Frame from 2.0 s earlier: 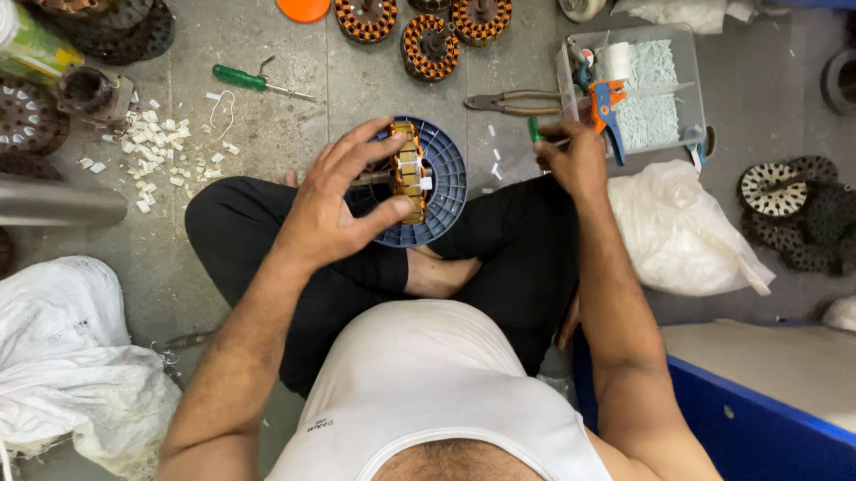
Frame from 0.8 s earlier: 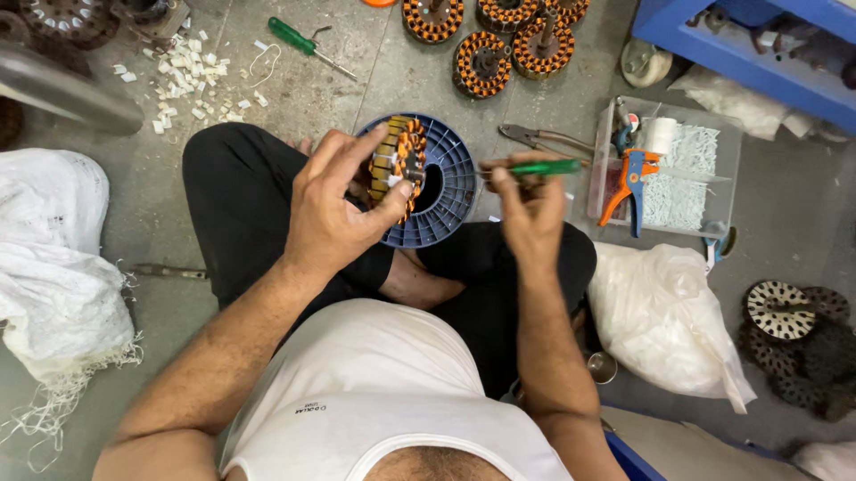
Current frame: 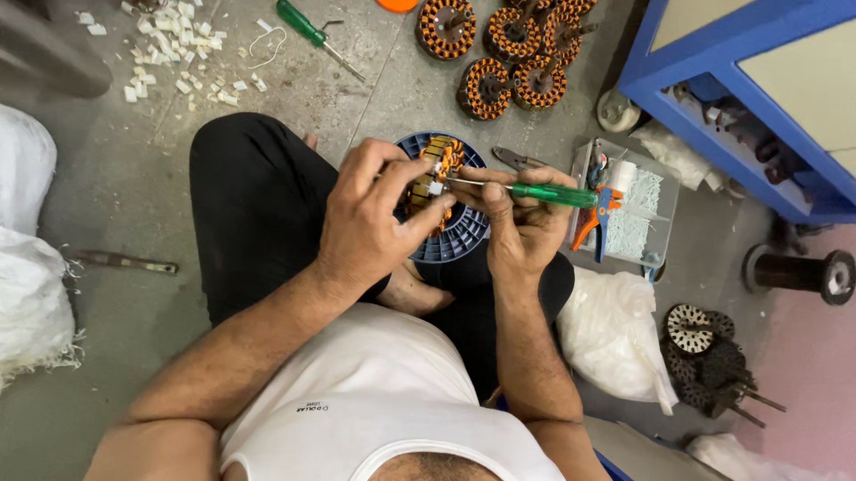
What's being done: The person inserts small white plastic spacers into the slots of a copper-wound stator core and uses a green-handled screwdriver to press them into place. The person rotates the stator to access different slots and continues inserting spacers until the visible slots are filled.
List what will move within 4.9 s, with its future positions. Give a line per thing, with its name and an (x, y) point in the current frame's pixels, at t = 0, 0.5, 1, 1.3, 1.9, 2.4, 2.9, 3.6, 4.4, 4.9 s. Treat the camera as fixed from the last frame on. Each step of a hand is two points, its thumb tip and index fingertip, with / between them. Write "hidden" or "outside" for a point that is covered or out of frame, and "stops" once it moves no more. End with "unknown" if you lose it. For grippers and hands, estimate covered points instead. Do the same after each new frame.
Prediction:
copper-wound stator core: (431, 182) (432, 180) (434, 180) (434, 177) (440, 183) (449, 196) (455, 197) (457, 201) (460, 200) (477, 208)
green-handled screwdriver: (522, 190) (518, 192) (514, 187) (514, 183) (533, 196) (526, 226) (521, 243) (535, 249) (508, 218) (523, 232)
small white plastic spacer: (435, 188) (435, 189) (431, 187) (431, 185) (440, 185) (452, 198) (457, 198) (461, 201) hidden hidden
left hand: (444, 200)/(424, 163) (447, 200)/(430, 166) (443, 194)/(431, 166) (444, 193)/(434, 164) (450, 204)/(439, 165) (439, 234)/(463, 198) (446, 237)/(470, 206) (448, 239)/(476, 191) (451, 246)/(485, 166) (467, 259)/(505, 199)
right hand: (493, 187)/(527, 172) (475, 190)/(515, 176) (472, 186)/(515, 170) (471, 184)/(514, 168) (490, 194)/(534, 179) (486, 215)/(531, 210) (484, 223)/(528, 230) (510, 221)/(532, 218) (463, 211)/(473, 197) (487, 234)/(501, 224)

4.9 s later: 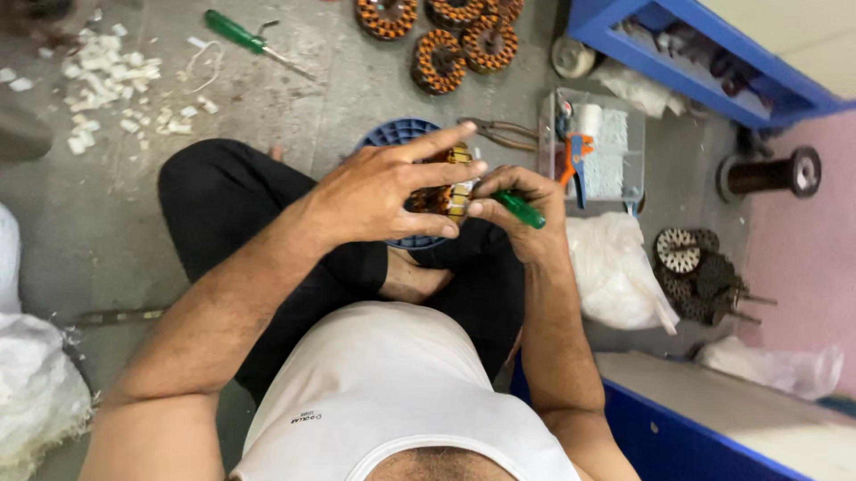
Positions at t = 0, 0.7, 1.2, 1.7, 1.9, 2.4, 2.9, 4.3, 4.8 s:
copper-wound stator core: (452, 184) (449, 195) (445, 195) (440, 198) (439, 197) (441, 194) (437, 195) (448, 193) (449, 197)
green-handled screwdriver: (503, 199) (496, 212) (492, 212) (489, 218) (487, 215) (489, 215) (486, 213) (520, 232) (486, 251)
left hand: (451, 239)/(477, 170) (435, 230)/(479, 188) (428, 232)/(471, 193) (421, 231)/(467, 198) (416, 231)/(465, 199) (426, 233)/(466, 195) (427, 232)/(463, 196) (431, 227)/(475, 189) (439, 230)/(481, 191)
right hand: (468, 208)/(480, 195) (458, 224)/(473, 214) (453, 224)/(470, 216) (449, 229)/(464, 219) (446, 226)/(464, 218) (449, 228)/(460, 215) (451, 225)/(460, 212) (488, 231)/(526, 216) (460, 242)/(477, 227)

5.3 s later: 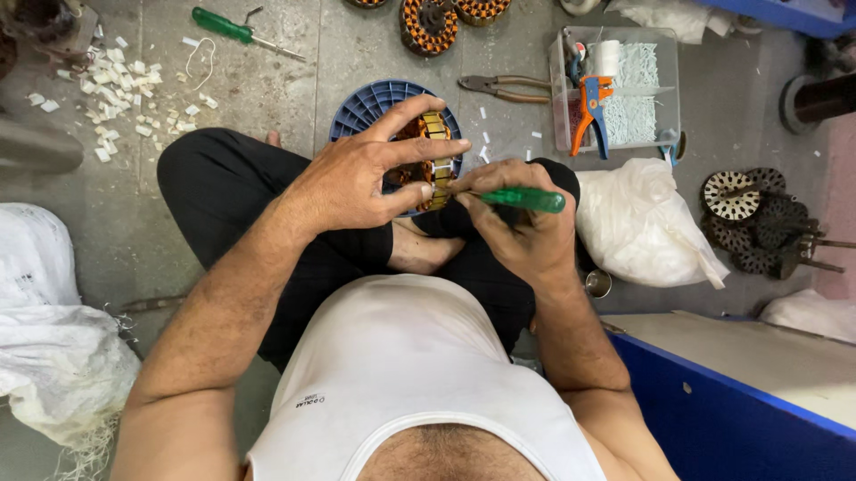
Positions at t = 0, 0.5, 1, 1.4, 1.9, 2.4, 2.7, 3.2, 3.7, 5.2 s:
copper-wound stator core: (433, 160) (435, 161) (436, 161) (429, 155) (434, 153) (434, 151) (433, 154) (433, 152) (434, 148) (413, 144)
green-handled screwdriver: (496, 196) (496, 211) (519, 196) (513, 216) (508, 226) (511, 224) (503, 231) (504, 225) (504, 224) (495, 217)
left hand: (426, 198)/(463, 150) (423, 197)/(463, 149) (426, 208)/(465, 149) (449, 203)/(464, 142) (448, 198)/(465, 139) (453, 197)/(466, 135) (447, 201)/(461, 139) (448, 201)/(462, 138) (450, 202)/(461, 138) (436, 200)/(431, 118)
right hand: (462, 197)/(477, 180) (461, 201)/(477, 194) (475, 196)/(502, 178) (465, 198)/(506, 195) (462, 197)/(495, 203) (463, 193)/(490, 203) (457, 202)/(484, 214) (456, 196)/(478, 208) (456, 194)/(477, 206) (449, 194)/(471, 198)

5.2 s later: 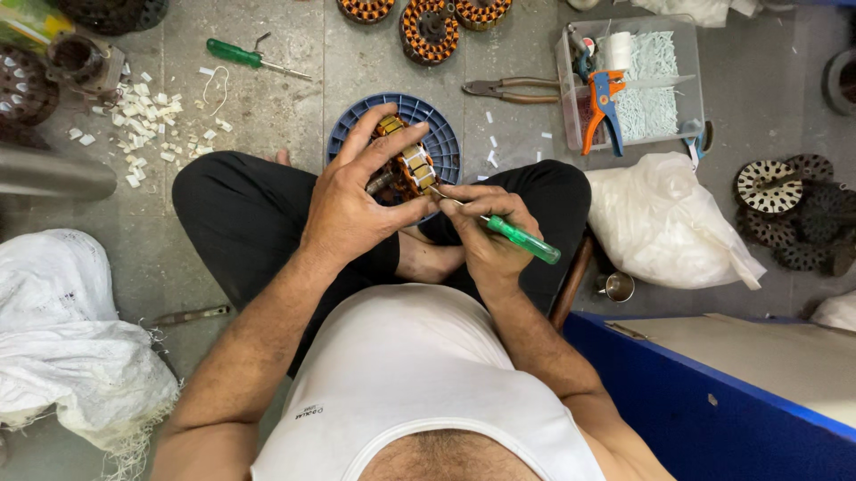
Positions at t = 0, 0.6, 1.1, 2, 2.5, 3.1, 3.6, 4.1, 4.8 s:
copper-wound stator core: (407, 158) (406, 159) (406, 162) (414, 174) (412, 172) (412, 174) (419, 174) stops
green-handled screwdriver: (495, 224) (485, 235) (488, 236) (519, 222) (506, 227) (516, 221) (514, 211) (496, 215) (511, 186)
left hand: (434, 210)/(423, 131) (430, 214)/(421, 135) (428, 216)/(425, 139) (439, 237)/(402, 115) (437, 232)/(398, 110) (418, 207)/(407, 116) (418, 201)/(413, 122) (413, 193)/(417, 121) (413, 190)/(436, 142)
right hand: (448, 204)/(469, 207) (437, 206)/(454, 217) (439, 211)/(457, 220) (479, 210)/(501, 196) (468, 217)/(485, 208) (473, 212)/(502, 197) (469, 202)/(501, 190) (459, 199)/(491, 187) (464, 187)/(499, 180)

